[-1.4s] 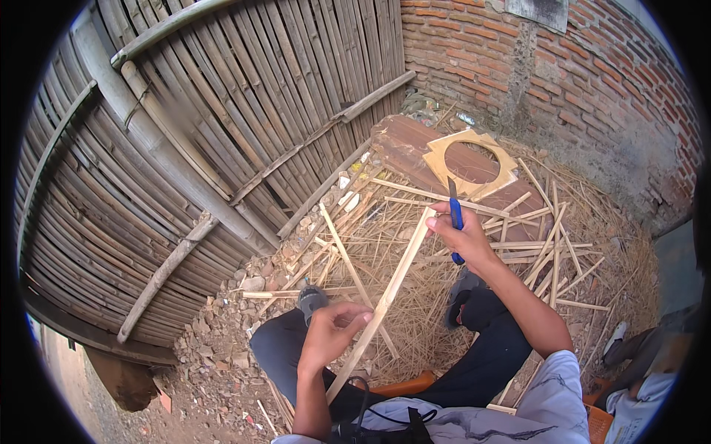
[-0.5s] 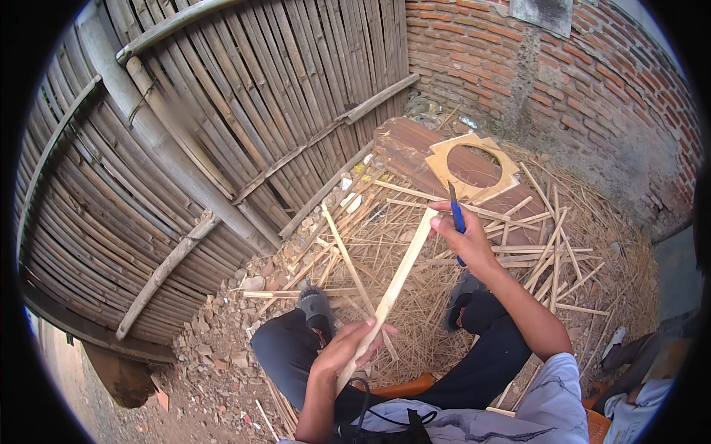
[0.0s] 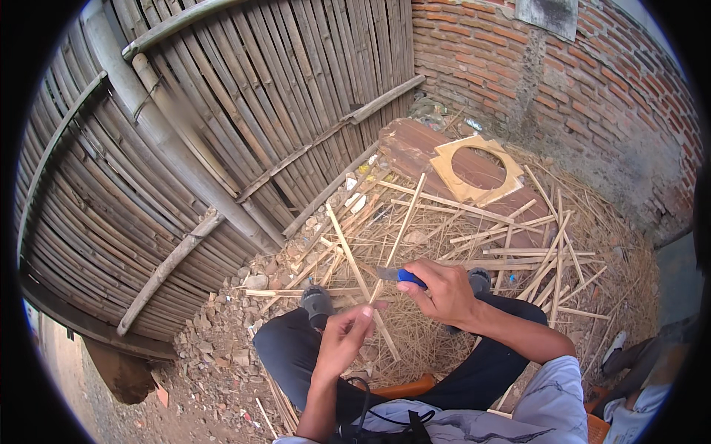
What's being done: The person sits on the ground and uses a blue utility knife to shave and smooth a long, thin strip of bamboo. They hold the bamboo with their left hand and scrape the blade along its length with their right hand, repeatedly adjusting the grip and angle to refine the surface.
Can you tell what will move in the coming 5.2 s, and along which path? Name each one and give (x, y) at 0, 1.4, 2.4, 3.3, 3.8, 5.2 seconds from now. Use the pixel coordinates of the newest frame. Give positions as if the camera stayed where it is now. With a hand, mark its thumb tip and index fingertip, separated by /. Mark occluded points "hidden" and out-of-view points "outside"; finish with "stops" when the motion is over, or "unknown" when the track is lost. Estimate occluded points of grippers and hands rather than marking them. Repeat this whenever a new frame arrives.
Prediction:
blue utility knife: (409, 277) (449, 217) (409, 276) (457, 202) (440, 235) (402, 275)
left hand: (371, 308)/(385, 304) (368, 317)/(383, 318) (373, 305)/(375, 312) (367, 321)/(364, 327) (354, 300)/(365, 328) (370, 298)/(373, 305)
right hand: (399, 286)/(408, 272) (436, 223)/(444, 215) (400, 285)/(408, 273) (446, 201)/(452, 197) (429, 237)/(431, 230) (395, 284)/(403, 270)

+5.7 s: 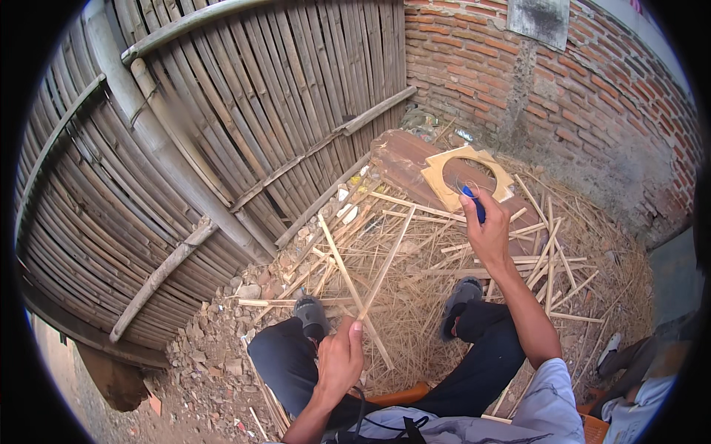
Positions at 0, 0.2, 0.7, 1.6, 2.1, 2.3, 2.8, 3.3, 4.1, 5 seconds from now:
long thin bamboo strip: (362, 315) (363, 306) (367, 297) (374, 302) (358, 319) (366, 306) (374, 302) (356, 330) (378, 324) (378, 327)
blue utility knife: (472, 200) (428, 249) (395, 280) (395, 284) (466, 205) (406, 269) (395, 277) (472, 205) (445, 228) (440, 234)
left hand: (357, 322)/(356, 332) (359, 313)/(357, 325) (367, 305)/(362, 314) (367, 310)/(372, 324) (347, 324)/(353, 351) (354, 311)/(361, 340) (365, 309)/(371, 333) (346, 334)/(352, 360) (387, 301)/(396, 302) (388, 315)/(387, 300)
right hand: (463, 197)/(467, 196) (417, 253)/(425, 243) (389, 292)/(395, 276) (388, 294)/(395, 280) (460, 203)/(462, 204) (399, 276)/(406, 265) (392, 279)/(400, 269) (461, 201)/(462, 203) (418, 238)/(416, 232) (416, 243)/(412, 231)

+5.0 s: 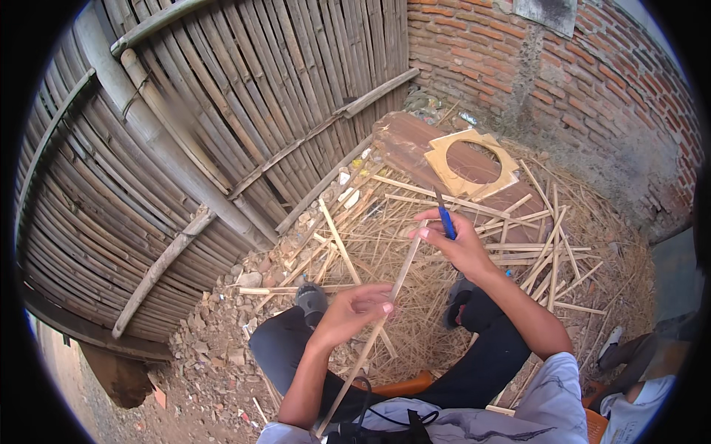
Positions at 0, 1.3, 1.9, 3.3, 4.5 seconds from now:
long thin bamboo strip: (381, 320) (374, 306) (373, 330) (366, 313) (357, 326)
blue utility knife: (447, 222) (400, 285) (483, 189) (450, 222) (469, 209)
left hand: (391, 307)/(390, 291) (371, 317)/(378, 303) (365, 337)/(372, 326) (363, 322)/(367, 311) (354, 334)/(365, 326)
right hand: (421, 232)/(417, 219) (391, 297)/(398, 280) (469, 187)/(472, 185) (436, 225)/(443, 217) (448, 213)/(455, 207)

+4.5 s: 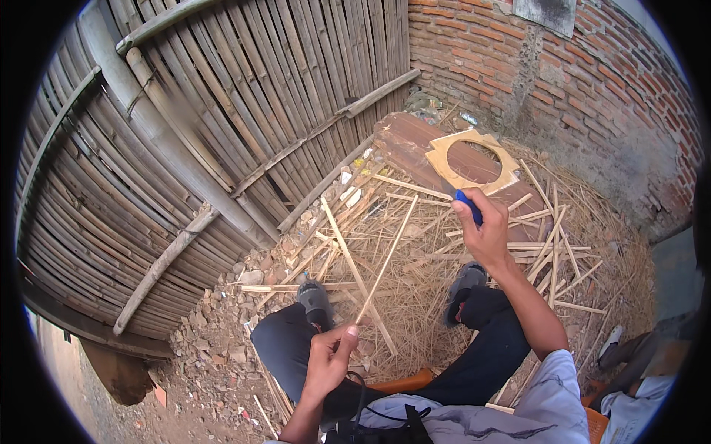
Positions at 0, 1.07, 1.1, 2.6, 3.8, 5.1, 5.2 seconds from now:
long thin bamboo strip: (359, 320) (371, 315) (370, 316) (370, 298) stops
blue utility knife: (468, 204) (454, 207) (455, 206) (405, 262) stops
left hand: (355, 328)/(367, 321) (368, 327)/(369, 309) (368, 327)/(368, 309) (370, 308)/(368, 292) (369, 310)/(367, 295) stops
right hand: (447, 208)/(454, 203) (437, 211)/(444, 204) (438, 209)/(445, 201) (400, 267)/(406, 255) (394, 275)/(399, 259) (394, 277)/(399, 262) (397, 272)/(403, 257)

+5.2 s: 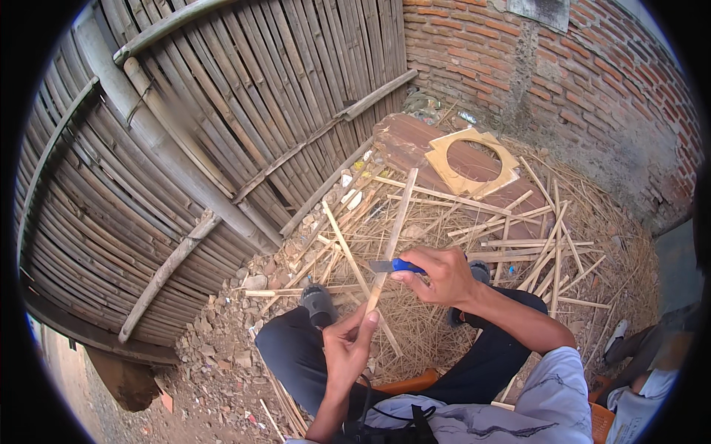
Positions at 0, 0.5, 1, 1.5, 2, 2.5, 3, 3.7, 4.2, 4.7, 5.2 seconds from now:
long thin bamboo strip: (372, 302) (364, 316) (371, 309) (375, 305) (376, 302) (375, 303) (381, 302) (386, 302) (381, 318) (384, 307) (375, 331)
blue utility knife: (403, 266) (467, 194) (439, 285) (435, 267) (444, 227) (443, 240) (416, 274) (411, 273) (453, 226) (408, 278) (485, 186)
left hand: (374, 316)/(369, 300) (366, 330)/(355, 315) (375, 323)/(362, 307) (377, 320)/(364, 304) (379, 317)/(367, 300) (376, 317)/(367, 298) (377, 316)/(381, 301) (381, 315)/(396, 313) (376, 329)/(389, 323) (381, 321)/(386, 305) (371, 342)/(380, 335)
right hand: (397, 272)/(403, 258) (454, 195)/(459, 193) (436, 299)/(444, 291) (426, 287)/(433, 277) (435, 232)/(436, 225) (430, 248)/(435, 235) (406, 286)/(412, 267) (404, 283)/(412, 266) (439, 233)/(447, 220) (401, 288)/(407, 270) (465, 191)/(471, 187)

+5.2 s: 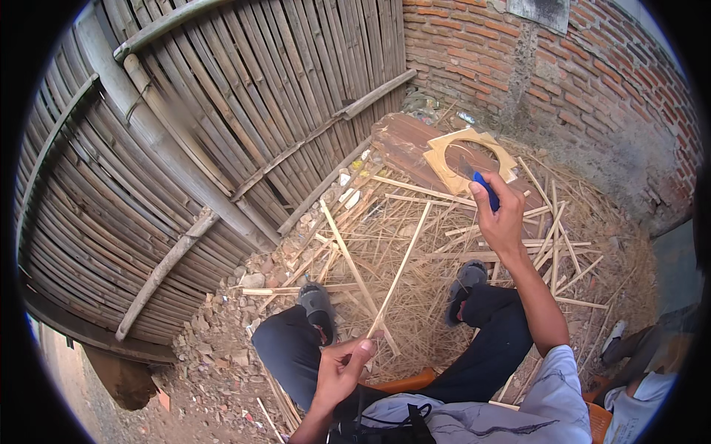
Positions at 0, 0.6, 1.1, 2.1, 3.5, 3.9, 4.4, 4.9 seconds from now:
long thin bamboo strip: (373, 330) (378, 305) (375, 320) (373, 308) (240, 325) (246, 262) (282, 260) (349, 160)
blue utility knife: (483, 185) (406, 280) (446, 216) (401, 280) (466, 224) (460, 233) (422, 264) (440, 227)
left hand: (369, 341)/(378, 334) (376, 319)/(382, 305) (371, 329)/(380, 322) (372, 324)/(372, 308) (320, 281)/(312, 286) (349, 273)/(333, 274) (363, 274)/(354, 275) (326, 205)/(315, 190)
right hand: (464, 190)/(470, 186) (399, 289)/(406, 274) (432, 226)/(439, 216) (394, 291)/(400, 274) (463, 235)/(457, 216) (452, 247)/(451, 234) (413, 288)/(408, 285) (419, 243)/(413, 239)

